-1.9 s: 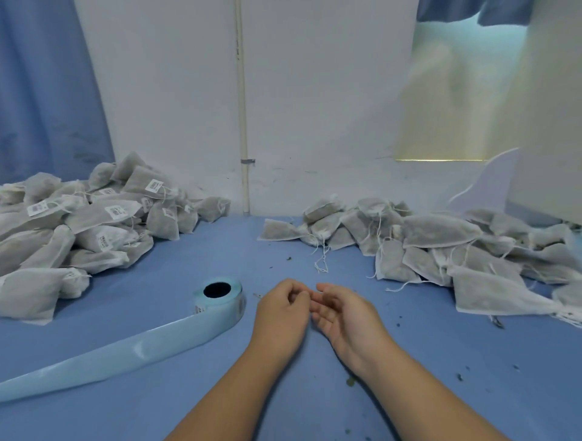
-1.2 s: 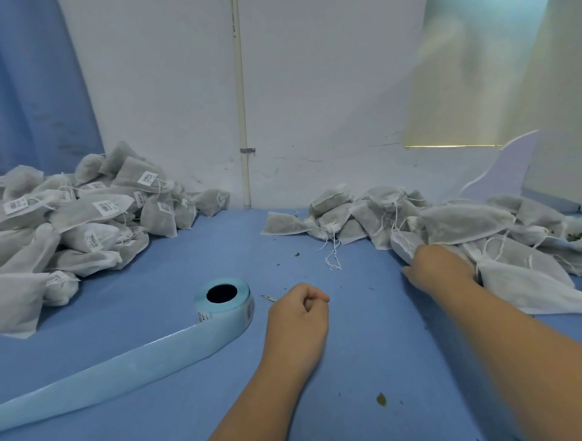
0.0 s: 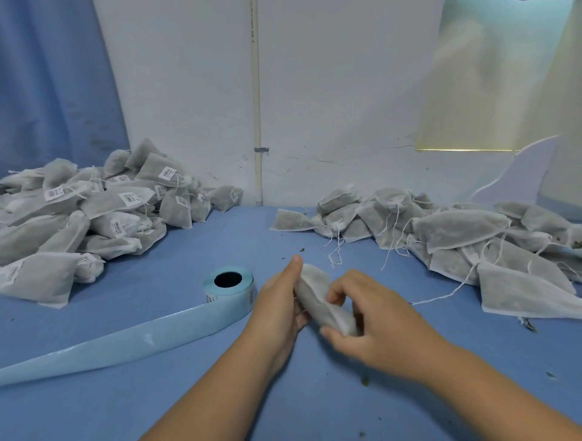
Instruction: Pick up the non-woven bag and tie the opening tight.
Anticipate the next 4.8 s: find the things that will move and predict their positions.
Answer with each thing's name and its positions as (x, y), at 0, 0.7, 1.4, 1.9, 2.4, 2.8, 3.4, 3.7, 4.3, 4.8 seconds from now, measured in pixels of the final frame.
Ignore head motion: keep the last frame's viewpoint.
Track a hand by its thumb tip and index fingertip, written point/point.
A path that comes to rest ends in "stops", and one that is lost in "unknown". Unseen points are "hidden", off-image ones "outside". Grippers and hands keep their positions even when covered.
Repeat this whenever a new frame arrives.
white non-woven drawstring bag: (324, 301) (310, 340) (320, 353) (324, 330) (350, 359) (365, 341) (351, 342) (337, 350) (338, 336) (336, 331)
left hand: (299, 261)/(318, 276) (356, 267)/(355, 290) (364, 266)/(367, 288) (351, 242)/(365, 266) (374, 266)/(377, 279) (368, 250)/(364, 263) (368, 268)/(365, 288) (376, 275)/(372, 287) (370, 264)/(357, 270) (365, 248)/(361, 263)
right hand: (320, 335)/(329, 309) (345, 278)/(350, 309) (376, 230)/(385, 241) (364, 260)/(372, 281) (381, 243)/(381, 257) (369, 246)/(371, 263) (374, 275)/(377, 284) (385, 275)/(371, 282) (383, 268)/(379, 276) (370, 248)/(375, 245)

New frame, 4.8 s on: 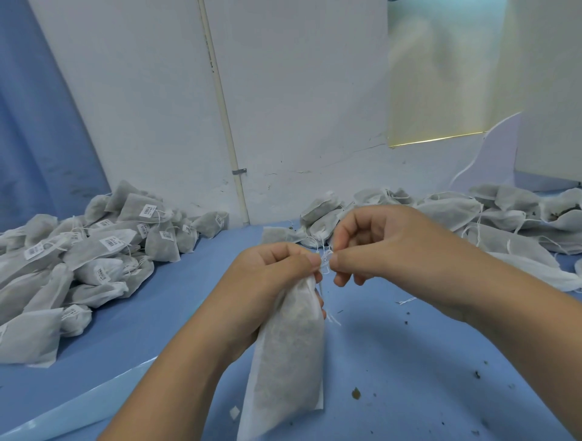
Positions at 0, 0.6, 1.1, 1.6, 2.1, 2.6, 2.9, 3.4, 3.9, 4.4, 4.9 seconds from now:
white non-woven drawstring bag: (287, 356) (280, 358) (272, 355) (269, 360) (283, 361) (284, 353) (281, 356) (263, 366) (256, 354) (256, 358) (307, 364)
left hand: (323, 262)/(321, 277) (326, 264)/(324, 283) (326, 266)/(322, 282) (330, 269)/(323, 283) (317, 257)/(310, 275) (315, 251)/(311, 272) (322, 258)/(319, 279) (320, 273)/(311, 293) (311, 270)/(310, 284) (316, 286)/(313, 300) (345, 296)/(369, 306)
right hand: (329, 261)/(332, 257) (330, 259)/(323, 256) (325, 266)/(326, 283) (325, 268)/(326, 279) (317, 262)/(325, 269) (325, 252)/(327, 266) (318, 257)/(326, 276) (332, 247)/(338, 241) (339, 260)/(340, 271) (346, 245)/(378, 247) (369, 211)/(393, 215)

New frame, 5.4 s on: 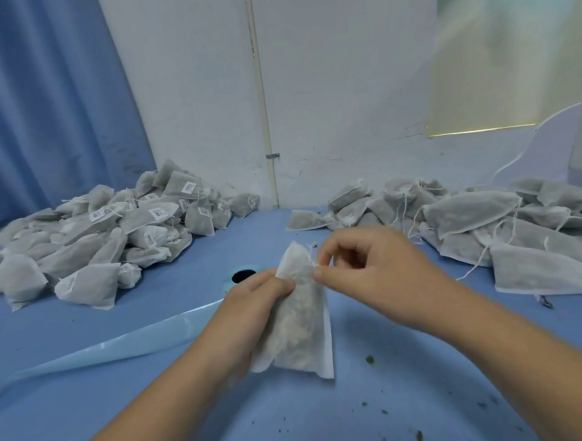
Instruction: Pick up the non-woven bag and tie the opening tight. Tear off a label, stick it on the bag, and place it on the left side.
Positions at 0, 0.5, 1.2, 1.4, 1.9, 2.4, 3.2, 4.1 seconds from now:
white non-woven drawstring bag: (297, 316) (276, 335) (257, 338) (246, 346) (228, 347) (209, 348) (218, 349) (212, 343)
light blue label roll: (241, 278) (241, 278) (241, 278) (241, 278) (238, 282) (238, 283) (219, 282) (203, 293)
left hand: (295, 286)/(308, 292) (279, 295)/(292, 303) (259, 305)/(253, 324) (246, 304)/(229, 319) (227, 306)/(209, 317) (219, 314)/(204, 318) (228, 315)/(215, 321) (219, 308)/(206, 318)
right hand: (313, 269)/(322, 277) (289, 328)/(272, 314) (288, 309)/(265, 298) (298, 277)/(276, 270) (267, 286)/(245, 283) (261, 284)/(250, 272) (264, 296)/(260, 294) (290, 279)/(281, 264)

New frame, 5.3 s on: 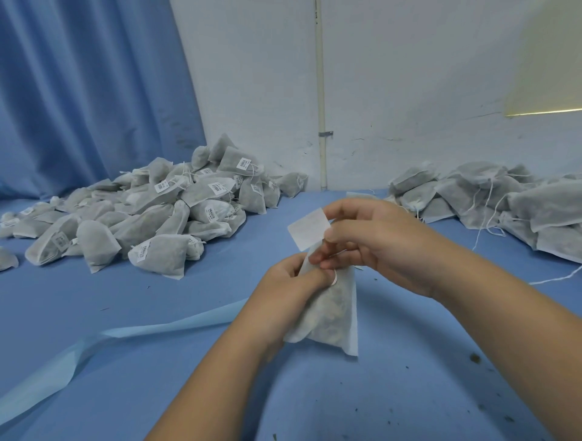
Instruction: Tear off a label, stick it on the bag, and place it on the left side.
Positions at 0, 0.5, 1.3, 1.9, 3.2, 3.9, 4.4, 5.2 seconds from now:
white non-woven drawstring bag: (327, 307) (327, 302) (318, 291) (313, 281) (316, 285) (327, 242) (281, 223) (275, 168)
white barcode label: (309, 229) (312, 223) (310, 250) (305, 253) (295, 248) (290, 208) (241, 193) hidden
left hand: (334, 275)/(339, 270) (329, 279)/(336, 273) (319, 269)/(335, 262) (307, 249)/(321, 246) (289, 243)/(294, 255) (246, 240)/(261, 236) (217, 243)/(236, 241) (242, 234)/(256, 230)
right hand: (325, 236)/(309, 232) (325, 231)/(315, 226) (326, 250)/(308, 257) (313, 237)/(305, 223) (289, 258)/(292, 273) (299, 235)/(288, 239) (247, 210)/(246, 214) (309, 198)/(300, 198)

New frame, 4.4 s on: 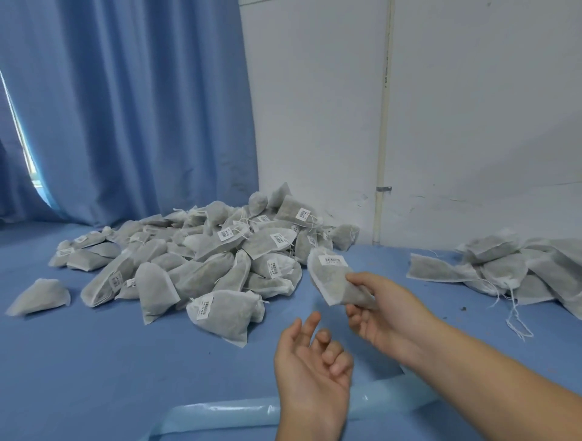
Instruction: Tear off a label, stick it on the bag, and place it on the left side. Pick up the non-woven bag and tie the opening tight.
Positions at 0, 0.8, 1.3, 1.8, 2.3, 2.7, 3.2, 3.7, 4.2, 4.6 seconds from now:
white non-woven drawstring bag: (336, 280) (328, 219) stops
white non-woven drawstring bag: (506, 270) (506, 270) (506, 270) (506, 270) (503, 271) (513, 298) outside (501, 382) outside outside
left hand: (307, 318)/(323, 316) (343, 315)/(352, 308) (552, 345)/(577, 352) (528, 353)/(550, 356) (534, 361)/(562, 358) (519, 349)/(533, 338) outside outside outside outside
right hand: (338, 281)/(337, 286) (409, 273)/(397, 272) outside/(576, 373) (544, 320)/(535, 297) (507, 298)/(497, 288) (539, 305)/(527, 307) outside outside outside outside

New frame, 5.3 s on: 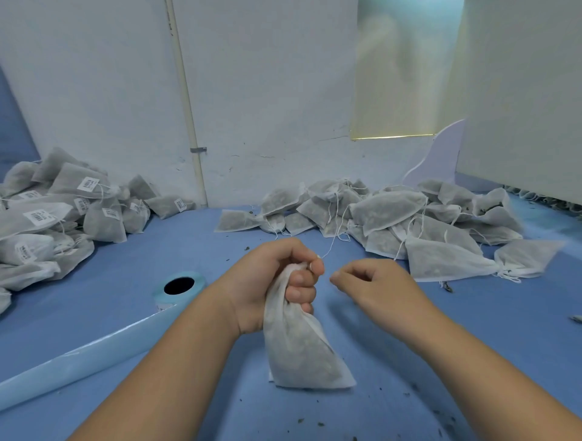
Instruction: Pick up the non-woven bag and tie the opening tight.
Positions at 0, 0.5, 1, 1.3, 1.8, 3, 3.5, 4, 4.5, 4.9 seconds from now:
white non-woven drawstring bag: (300, 341) (298, 352) (293, 355) (292, 356) (295, 357) (284, 342) (278, 338) (273, 335) (299, 349) (302, 351)
left hand: (318, 266)/(318, 275) (314, 274)/(309, 283) (322, 278)/(321, 294) (321, 277)/(316, 293) (323, 278)/(319, 296) (336, 266)/(332, 274) (337, 266)/(328, 280) (333, 267)/(332, 277) (337, 264)/(331, 274) (333, 266)/(326, 276)
right hand: (331, 273)/(330, 289) (321, 268)/(318, 279) (325, 283)/(326, 290) (325, 284)/(321, 291) (328, 288)/(321, 297) (329, 274)/(337, 266) (340, 274)/(332, 277) (336, 281)/(344, 284) (331, 273)/(338, 279) (333, 266)/(339, 270)

